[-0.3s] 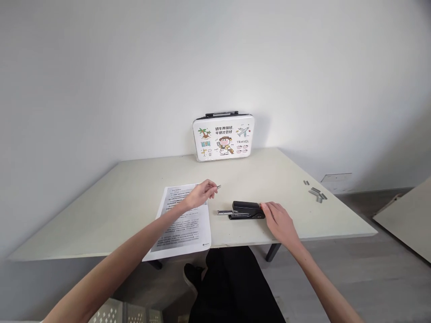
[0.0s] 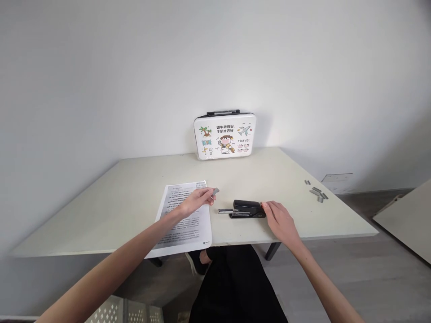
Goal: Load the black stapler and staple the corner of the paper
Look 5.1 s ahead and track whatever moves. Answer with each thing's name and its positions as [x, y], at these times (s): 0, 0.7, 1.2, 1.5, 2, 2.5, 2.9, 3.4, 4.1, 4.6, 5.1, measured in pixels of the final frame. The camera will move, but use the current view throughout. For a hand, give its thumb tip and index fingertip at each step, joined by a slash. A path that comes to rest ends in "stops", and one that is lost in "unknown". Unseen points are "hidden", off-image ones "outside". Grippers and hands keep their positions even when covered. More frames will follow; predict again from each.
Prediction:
black stapler with orange button: [248, 210] [248, 209] [248, 208] [249, 209] [248, 208] [249, 209] [249, 214] [249, 221] stops
printed paper sheets: [182, 216] [182, 216] [182, 216] [182, 216] [182, 216] [182, 216] [182, 216] [182, 216] [181, 216] [193, 227] [200, 237]
single strip of staples: [216, 191] [214, 196] [220, 203] [223, 208] [225, 209] [225, 210] hidden hidden hidden hidden hidden
left hand: [215, 191]/[218, 197] [215, 199]/[217, 203] [222, 203]/[223, 204] [225, 210]/[225, 208] [227, 210]/[226, 210] [227, 212]/[226, 211] [223, 225]/[223, 224] [242, 230]/[233, 224] [188, 260]/[198, 231] [198, 270]/[215, 250] [218, 288]/[225, 245]
right hand: [264, 205]/[259, 210] [265, 205]/[260, 210] [266, 204]/[261, 211] [266, 204]/[261, 210] [266, 204]/[262, 210] [266, 204]/[261, 210] [257, 214]/[256, 205] [257, 219]/[254, 209] [255, 221]/[257, 214] [253, 224]/[262, 222] [254, 219]/[258, 217]

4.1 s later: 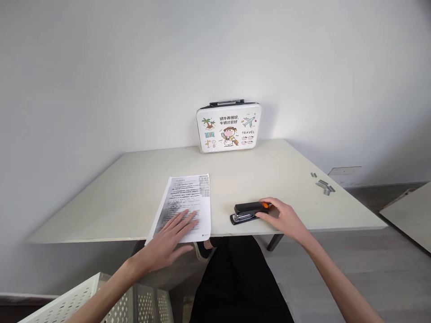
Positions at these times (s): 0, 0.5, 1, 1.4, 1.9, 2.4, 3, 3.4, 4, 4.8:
black stapler with orange button: [251, 212] [251, 212] [252, 211] [247, 213] [242, 210] [241, 211] hidden hidden [241, 213] [242, 213]
printed paper sheets: [183, 207] [197, 217] [204, 226] [210, 226] [216, 230] stops
left hand: [191, 249]/[200, 221] [201, 258]/[217, 239] [220, 275]/[227, 235] [234, 222]/[234, 199] [243, 226]/[239, 195] [243, 226]/[241, 197] stops
right hand: [257, 212]/[259, 205] [256, 216]/[264, 214] [256, 211]/[261, 209] [235, 188]/[234, 195] [228, 190]/[228, 198] [228, 193]/[226, 197] [227, 196]/[225, 199] stops

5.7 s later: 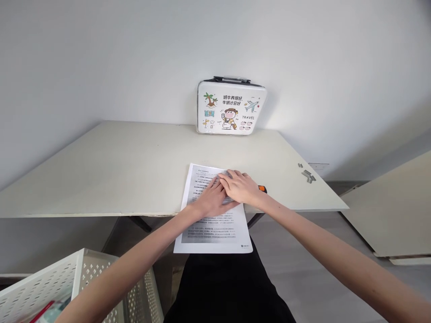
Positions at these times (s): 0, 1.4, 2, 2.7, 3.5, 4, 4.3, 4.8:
black stapler with orange button: [255, 191] [251, 182] [262, 174] [269, 171] [225, 181] [224, 181] [225, 181] [225, 187]
printed paper sheets: [212, 207] [198, 195] [229, 170] [272, 161] stops
left hand: [241, 204]/[238, 179] [167, 214]/[176, 193] [215, 193]/[213, 173] [265, 179]/[257, 164] [204, 180]/[203, 171] [193, 172]/[193, 170] [190, 171]/[193, 170] [197, 175]/[206, 173]
right hand: [224, 180]/[219, 176] [257, 186]/[257, 182] [267, 180]/[269, 177] [275, 176]/[277, 173] [233, 181]/[230, 179] [240, 175]/[231, 178] [231, 184]/[231, 180] [244, 193]/[232, 189]

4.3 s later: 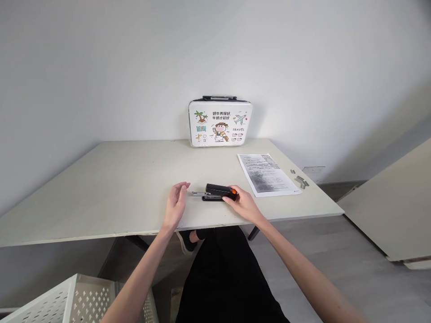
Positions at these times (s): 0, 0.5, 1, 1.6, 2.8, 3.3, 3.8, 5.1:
black stapler with orange button: [220, 193] [219, 199] [229, 197] [225, 190] [186, 155] stops
single strip of staples: hidden hidden hidden hidden [184, 197] [227, 187] hidden hidden
left hand: [185, 186]/[188, 184] [192, 189]/[200, 186] [195, 189]/[200, 186] [208, 198]/[209, 186] [179, 188]/[182, 182] [220, 177]/[228, 175] [200, 185]/[199, 189] [201, 187]/[200, 191]
right hand: [225, 195]/[225, 191] [237, 203]/[224, 201] [244, 202]/[236, 197] [229, 195]/[231, 188] [189, 180]/[188, 175] [232, 187]/[230, 185] [292, 171]/[292, 172] [250, 191]/[250, 194]

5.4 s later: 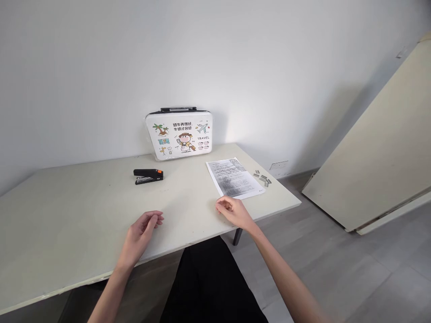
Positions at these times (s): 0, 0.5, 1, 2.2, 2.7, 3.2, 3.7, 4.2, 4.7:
printed paper sheets: [234, 179] [234, 179] [234, 179] [225, 189] [168, 223] [145, 231] stops
pile of staple strips: [263, 179] [263, 179] [263, 179] [263, 179] [263, 179] [257, 175] [196, 172] [170, 179] [162, 183]
left hand: [159, 215]/[162, 217] [159, 214]/[162, 216] [160, 214]/[162, 216] [161, 215]/[165, 216] [158, 236]/[159, 217] [138, 246]/[141, 220] [129, 244]/[134, 224] [130, 241]/[135, 224] [131, 237]/[136, 221]
right hand: [216, 205]/[217, 208] [216, 205]/[217, 209] [217, 206]/[217, 209] [211, 220]/[209, 211] [243, 194]/[249, 181] [247, 176]/[257, 169] [192, 174]/[193, 173] [166, 184]/[164, 178] [152, 188]/[153, 184]

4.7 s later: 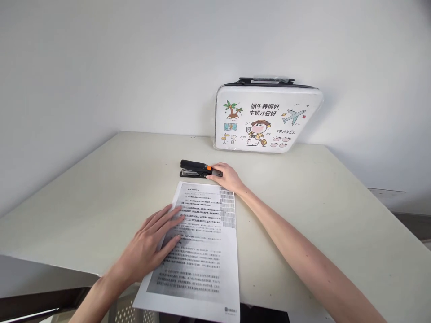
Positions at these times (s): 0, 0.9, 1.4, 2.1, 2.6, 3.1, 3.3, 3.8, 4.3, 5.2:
black stapler with orange button: [196, 169] [196, 169] [196, 169] [196, 169] [196, 169] [196, 169] [196, 169] [194, 171] [197, 166] [328, 269]
left hand: [179, 238]/[186, 218] [176, 235]/[184, 216] [156, 225]/[163, 215] [172, 235]/[172, 219] [176, 234]/[175, 217] [165, 213]/[168, 205] [173, 189]/[175, 182] [196, 173]/[190, 166] [199, 167]/[194, 163] [314, 268]/[313, 254]

